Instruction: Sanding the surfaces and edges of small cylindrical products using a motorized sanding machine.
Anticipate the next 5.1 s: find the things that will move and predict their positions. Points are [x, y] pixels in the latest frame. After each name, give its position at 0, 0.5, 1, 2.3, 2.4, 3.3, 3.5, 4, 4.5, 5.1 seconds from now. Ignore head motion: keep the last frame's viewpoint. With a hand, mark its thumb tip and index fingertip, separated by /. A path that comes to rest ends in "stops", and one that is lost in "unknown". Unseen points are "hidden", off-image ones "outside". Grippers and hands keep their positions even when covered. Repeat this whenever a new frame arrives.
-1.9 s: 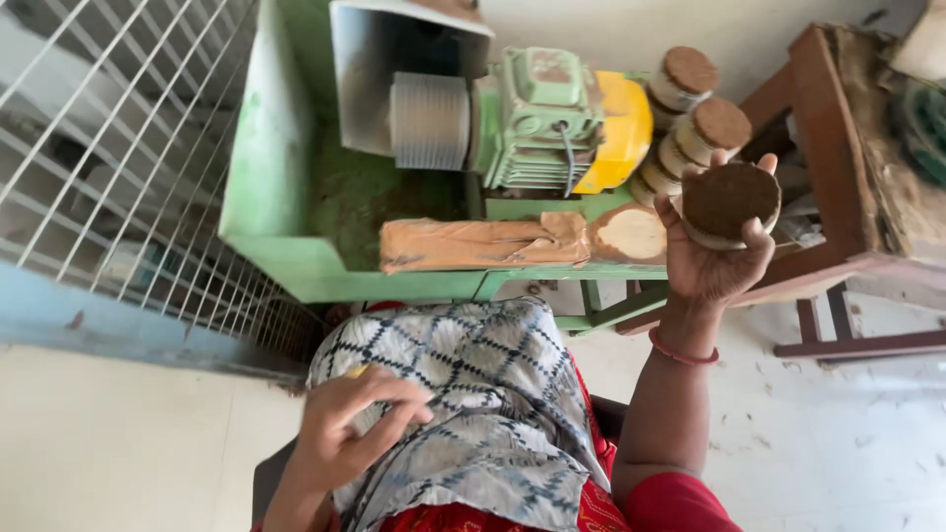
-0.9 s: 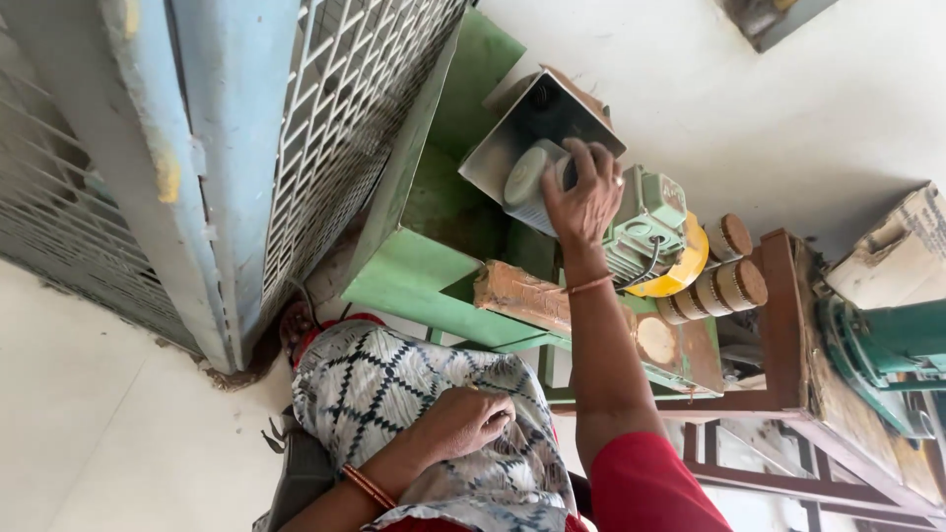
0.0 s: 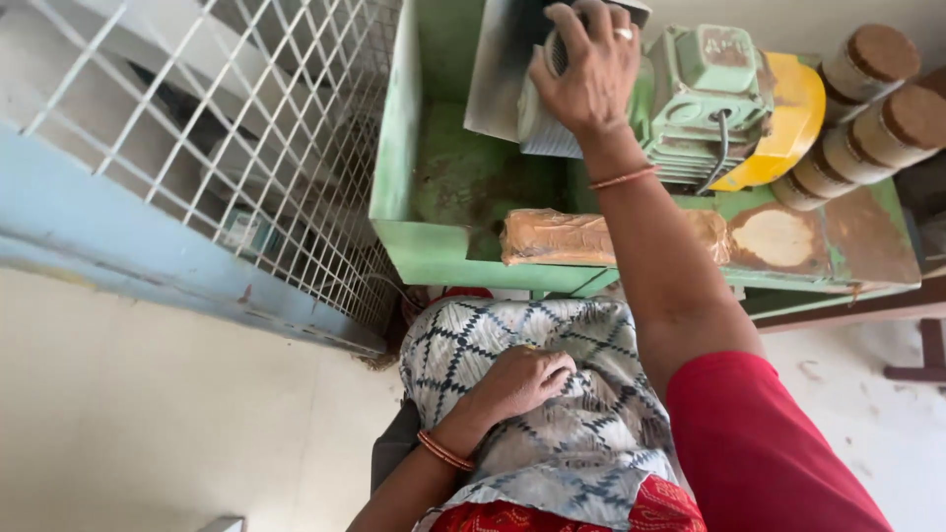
round brown bundle with paper band: [573, 47] [589, 37] [593, 49] [566, 76] [562, 118] [581, 48] [571, 119] [554, 115] [546, 100] [573, 99]
left hand: [568, 377]/[567, 371] [566, 358]/[564, 349] [565, 360]/[565, 356] [558, 359]/[551, 357] [561, 359]/[554, 358] [550, 358]/[545, 360] stops
right hand: [546, 53]/[556, 9] [556, 48]/outside [552, 51]/outside [530, 86]/[539, 31] [529, 124]/[535, 77] [546, 58]/[554, 11] [538, 123]/[539, 78] [519, 119]/[521, 69] [516, 109]/[519, 58] [538, 107]/[542, 61]

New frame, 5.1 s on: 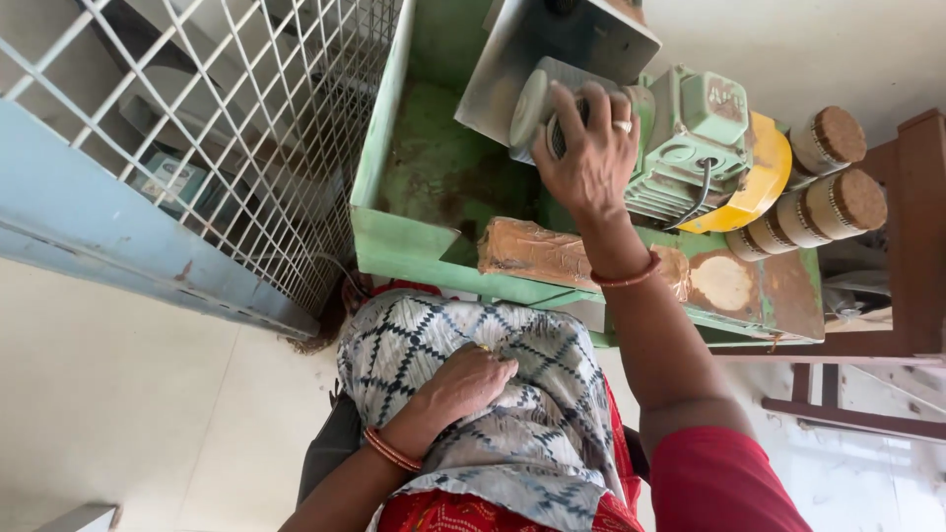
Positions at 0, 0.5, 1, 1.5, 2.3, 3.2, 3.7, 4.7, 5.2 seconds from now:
round brown bundle with paper band: [576, 130] [570, 121] [561, 96] [573, 76] [569, 136] [572, 101] [606, 87] [536, 274] [505, 341]
left hand: [503, 377]/[499, 376] [501, 376]/[499, 377] [499, 374]/[495, 376] [498, 375]/[495, 377] [506, 384]/[496, 381] [495, 385]/[487, 381] [492, 383]/[488, 383] [498, 313]/[507, 308] [477, 303]/[516, 300]
right hand: [541, 129]/[556, 87] [536, 124]/[548, 80] [531, 92]/[549, 50] [540, 74]/[561, 30] [533, 133]/[548, 90] [540, 108]/[551, 65] [568, 92]/[585, 52] [559, 248]/[547, 203] [481, 375]/[496, 303]

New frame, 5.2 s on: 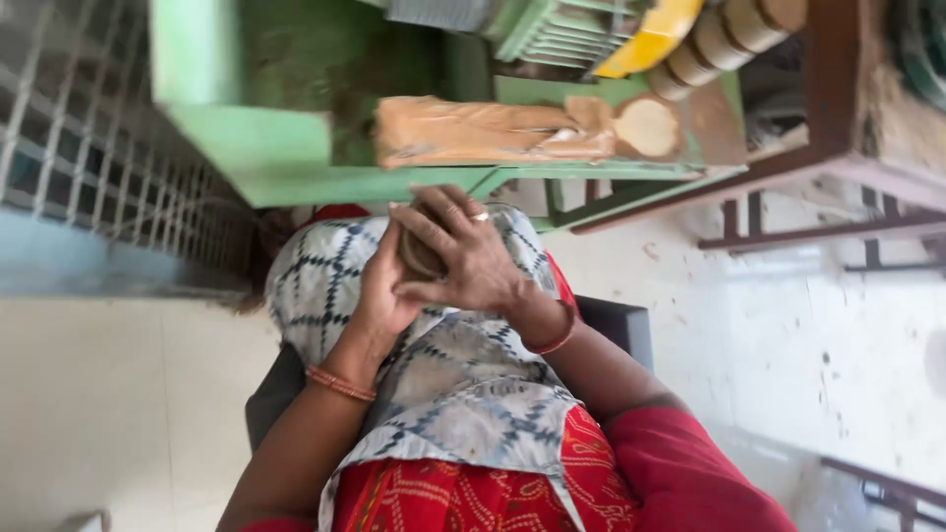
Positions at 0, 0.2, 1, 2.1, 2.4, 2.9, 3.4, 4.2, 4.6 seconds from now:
round brown bundle with paper band: [424, 248] [477, 231] [657, 125] outside outside outside outside outside outside
left hand: [385, 214]/[433, 201] [379, 218]/[463, 206] [409, 212]/[471, 194] [395, 234]/[460, 210] [390, 230]/[457, 210] [383, 230]/[450, 210] [386, 227]/[453, 210] [400, 223]/[467, 208] [398, 223]/[464, 206]
right hand: [402, 289]/[397, 206] [465, 254]/[480, 180] [620, 134]/[673, 84] outside outside outside outside [370, 16]/outside outside

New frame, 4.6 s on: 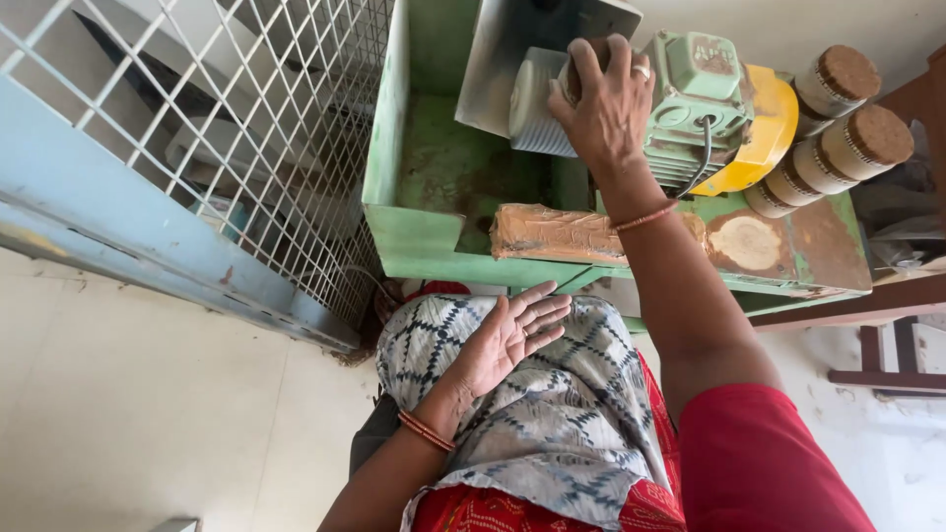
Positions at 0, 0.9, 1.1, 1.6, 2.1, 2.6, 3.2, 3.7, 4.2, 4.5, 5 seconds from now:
round brown bundle with paper band: [591, 74] [750, 231] [747, 226] [752, 230] hidden hidden [831, 220] stops
round brown bundle with paper band: [868, 142] [868, 142] [868, 142] [868, 142] [866, 147] [881, 211] [569, 125] [536, 145] [530, 144] [563, 55] [571, 60]
left hand: [498, 295]/[555, 287] [496, 290]/[543, 285] [496, 289]/[543, 284] [489, 290]/[538, 282] [483, 284]/[532, 280] [494, 285]/[545, 282] [500, 303]/[555, 291] [486, 304]/[547, 295] [484, 311]/[543, 300] [489, 315]/[549, 304] [490, 312]/[550, 304]
right hand: [557, 88]/[577, 49] [718, 225]/[750, 197] [707, 225]/[750, 200] [715, 236]/[752, 200] [799, 163]/[900, 141] [900, 243]/[909, 190] [544, 133]/[557, 89] [520, 139]/[532, 93] [512, 141]/[527, 94] [544, 60]/[561, 9] [547, 67]/[567, 14]

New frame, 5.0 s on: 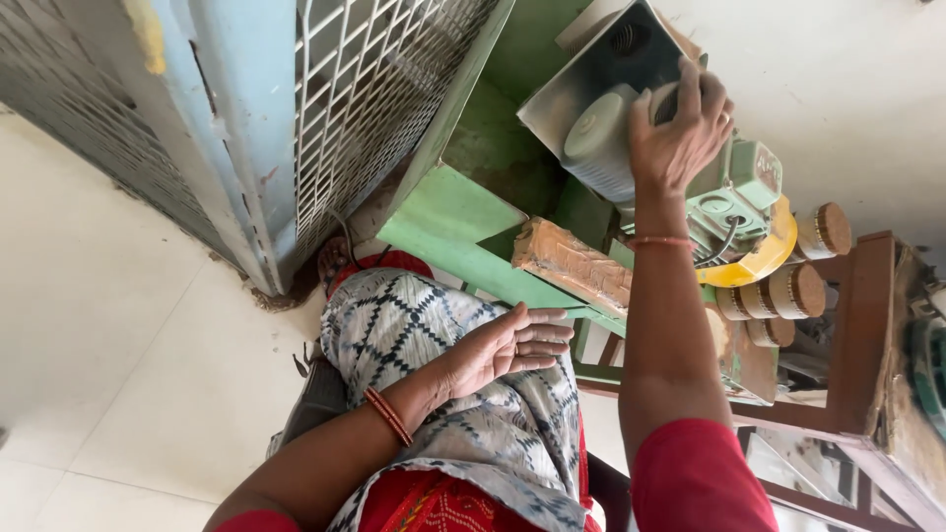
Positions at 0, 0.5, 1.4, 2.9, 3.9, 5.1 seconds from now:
round brown bundle with paper band: [676, 105] [633, 148] [672, 137] [675, 99] [637, 162] [677, 117]
left hand: [518, 304]/[562, 317] [519, 301]/[564, 317] [523, 294]/[565, 309] [526, 293]/[566, 311] stops
right hand: [642, 100]/[683, 63] [602, 135]/[641, 103] [647, 130]/[685, 89] [650, 95]/[689, 47] [605, 155]/[640, 113] [642, 110]/[680, 70]

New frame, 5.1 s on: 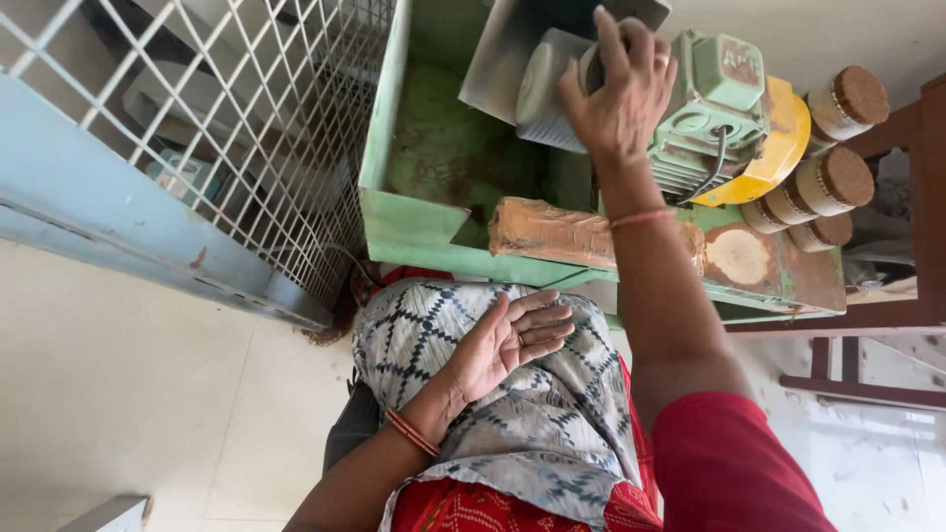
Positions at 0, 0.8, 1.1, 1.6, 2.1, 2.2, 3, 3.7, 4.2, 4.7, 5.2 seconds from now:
round brown bundle with paper band: [606, 68] [601, 33] [569, 113] [601, 119] [587, 72] [569, 121] [597, 44] [590, 48] [538, 278] [541, 320] [749, 252]
left hand: [498, 294]/[554, 296] [497, 292]/[549, 294] [499, 291]/[553, 296] [493, 293]/[548, 295] [494, 292]/[546, 295] [496, 293]/[551, 299] [493, 294]/[545, 297] [492, 289]/[544, 291] [479, 285]/[531, 284] [499, 302]/[550, 302] [519, 315]/[566, 305]
right hand: [569, 72]/[593, 16] [569, 37]/outside [538, 109]/[551, 60] [577, 117]/[598, 62] [548, 75]/[580, 21] [542, 105]/[565, 50] [563, 52]/outside [558, 51]/[577, 5] [562, 251]/[529, 213] [524, 347]/[539, 290] [727, 240]/[758, 213]

